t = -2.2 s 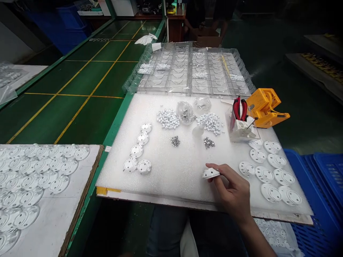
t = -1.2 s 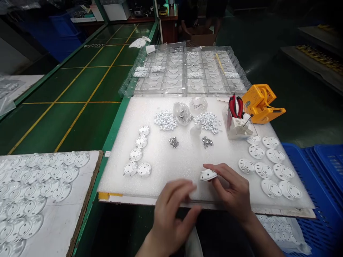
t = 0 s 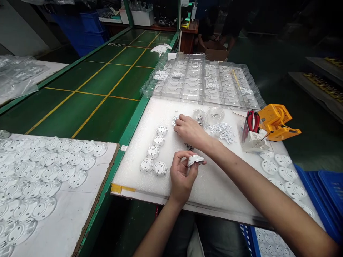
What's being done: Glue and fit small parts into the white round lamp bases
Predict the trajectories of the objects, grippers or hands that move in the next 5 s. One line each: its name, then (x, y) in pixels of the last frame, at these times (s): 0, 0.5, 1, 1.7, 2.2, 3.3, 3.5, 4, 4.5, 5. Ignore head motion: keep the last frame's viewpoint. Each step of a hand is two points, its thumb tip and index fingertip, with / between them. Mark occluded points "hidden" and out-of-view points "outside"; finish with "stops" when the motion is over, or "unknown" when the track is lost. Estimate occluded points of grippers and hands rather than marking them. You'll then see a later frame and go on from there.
white round lamp base: (195, 160) (195, 158) (215, 161) (219, 168) (221, 170) (228, 175) (229, 176) (231, 176) (227, 171) (206, 163)
translucent glue bottle: (213, 139) (213, 139) (213, 139) (213, 139) (213, 139) (213, 139) (213, 139) (213, 139) (213, 139) (237, 143)
small white plastic part: hidden (212, 150) (223, 161) (229, 167) (228, 168) hidden hidden hidden hidden hidden
left hand: (199, 160)/(192, 159) (198, 158)/(192, 157) (220, 160)/(211, 159) (222, 168)/(223, 166) (221, 170)/(226, 168) (226, 168)/(229, 172) (228, 170)/(231, 173) (239, 187)/(237, 174) (232, 178)/(227, 167) (204, 157)/(200, 155)
right hand: (177, 130)/(177, 134) (212, 151)/(209, 152) (226, 163)/(221, 160) (230, 167)/(229, 165) (229, 169)/(225, 168) (230, 171)/(233, 173) (231, 172)/(236, 178) (233, 172)/(240, 178) (234, 165)/(237, 167) (233, 143)/(233, 142)

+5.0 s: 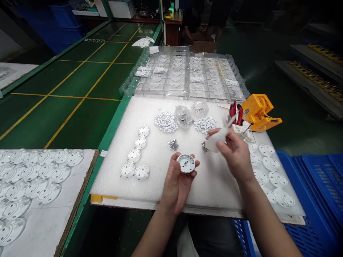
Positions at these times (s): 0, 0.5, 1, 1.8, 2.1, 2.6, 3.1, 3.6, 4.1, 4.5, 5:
white round lamp base: (186, 163) (200, 169) (200, 170) (201, 170) (201, 170) stops
translucent glue bottle: (218, 139) (240, 145) (236, 154) (233, 156) (233, 156) (233, 157) (233, 158) (237, 154) (199, 141) (190, 144) (190, 144)
thin metal rod: (247, 129) (247, 129) (247, 129) (247, 129) (247, 129) (247, 129) (247, 129) (247, 129) (247, 129) (247, 129) (258, 131)
left hand: (181, 159)/(182, 155) (192, 161)/(194, 163) (191, 161)/(195, 164) (192, 160)/(197, 163) (190, 160)/(197, 163) (191, 160)/(197, 163) (190, 161)/(196, 163) (190, 160)/(196, 163) (190, 162)/(195, 164) stops
right hand: (213, 140)/(214, 138) (247, 134)/(239, 149) (230, 145)/(234, 162) (222, 148)/(225, 162) (221, 149)/(224, 163) (222, 149)/(225, 165) (221, 150)/(226, 166) (234, 145)/(231, 158) (196, 144)/(197, 144) (232, 128)/(242, 120) (273, 122)/(274, 127)

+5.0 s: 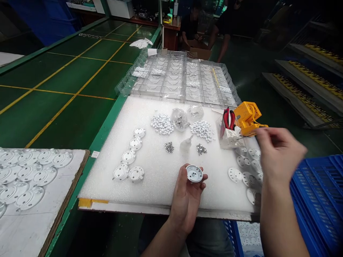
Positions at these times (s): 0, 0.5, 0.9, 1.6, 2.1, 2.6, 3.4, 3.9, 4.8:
white round lamp base: (193, 173) (195, 173) (194, 174) (195, 173) (194, 173) (194, 174) (195, 175) (200, 171) (199, 172)
thin metal rod: (249, 136) (210, 161) (205, 161) (234, 153) (246, 132) stops
small white plastic part: hidden hidden hidden hidden hidden hidden (203, 131) (214, 160) (204, 168)
left hand: (187, 166)/(190, 166) (186, 163)/(191, 166) (186, 165)/(191, 166) (186, 165)/(191, 166) (187, 165)/(191, 166) (185, 167)/(190, 166) (186, 167)/(191, 167) (204, 172)/(202, 164) (204, 172)/(202, 165)
right hand: (262, 128)/(262, 133) (231, 147)/(226, 153) (221, 148)/(217, 155) (267, 143)/(261, 151) (268, 131)/(275, 127) (194, 130)/(192, 131) (202, 135)/(200, 135) (212, 162)/(212, 159) (206, 170)/(205, 168)

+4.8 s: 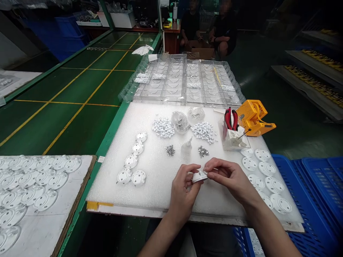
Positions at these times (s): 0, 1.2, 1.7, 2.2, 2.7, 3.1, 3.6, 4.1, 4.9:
translucent glue bottle: (186, 149) (186, 149) (186, 149) (186, 149) (186, 149) (186, 149) (186, 149) (186, 149) (223, 147)
left hand: (204, 176)/(202, 169) (204, 179)/(202, 172) (203, 180)/(204, 172) (204, 180)/(206, 176) (201, 177)/(204, 170) (205, 184)/(206, 171) (207, 185)/(207, 173) (206, 191)/(202, 176) (189, 169)/(193, 170)
right hand: (206, 174)/(206, 172) (206, 179)/(205, 173) (207, 178)/(204, 175) (205, 177)/(206, 171) (205, 174)/(205, 175) (210, 173)/(201, 174) (212, 173)/(208, 175) (207, 179)/(207, 182) (223, 142)/(220, 146)

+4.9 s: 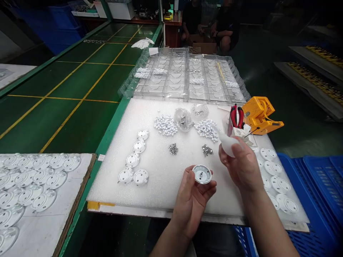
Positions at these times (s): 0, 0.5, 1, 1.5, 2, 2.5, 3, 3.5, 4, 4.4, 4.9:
translucent glue bottle: (229, 145) (245, 158) (243, 160) (240, 160) (238, 162) (238, 162) (238, 162) (239, 162) (235, 144) (196, 142) (194, 145)
right hand: (231, 140)/(226, 145) (240, 148)/(242, 167) (233, 150)/(241, 168) (231, 151)/(238, 169) (226, 152)/(235, 170) (225, 152)/(234, 170) (226, 153)/(237, 170) (226, 153)/(237, 171) (240, 141)/(226, 150) (193, 144)/(195, 142) (248, 126)/(251, 132)

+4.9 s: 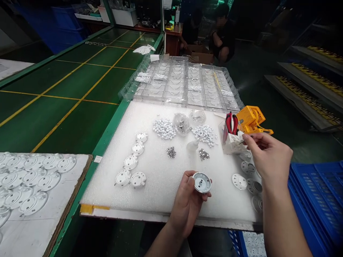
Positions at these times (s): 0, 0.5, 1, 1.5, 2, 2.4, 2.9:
white round lamp base: (202, 182) (201, 182) (202, 182) (202, 182) (200, 181) (208, 190) (154, 162)
thin metal rod: (245, 141) (231, 154) (214, 170) (221, 170) (247, 145) stops
left hand: (193, 175)/(197, 178) (194, 173)/(199, 178) (194, 173)/(200, 178) (192, 172)/(200, 178) (191, 172)/(200, 178) (208, 189)/(204, 181) (155, 166)/(158, 155)

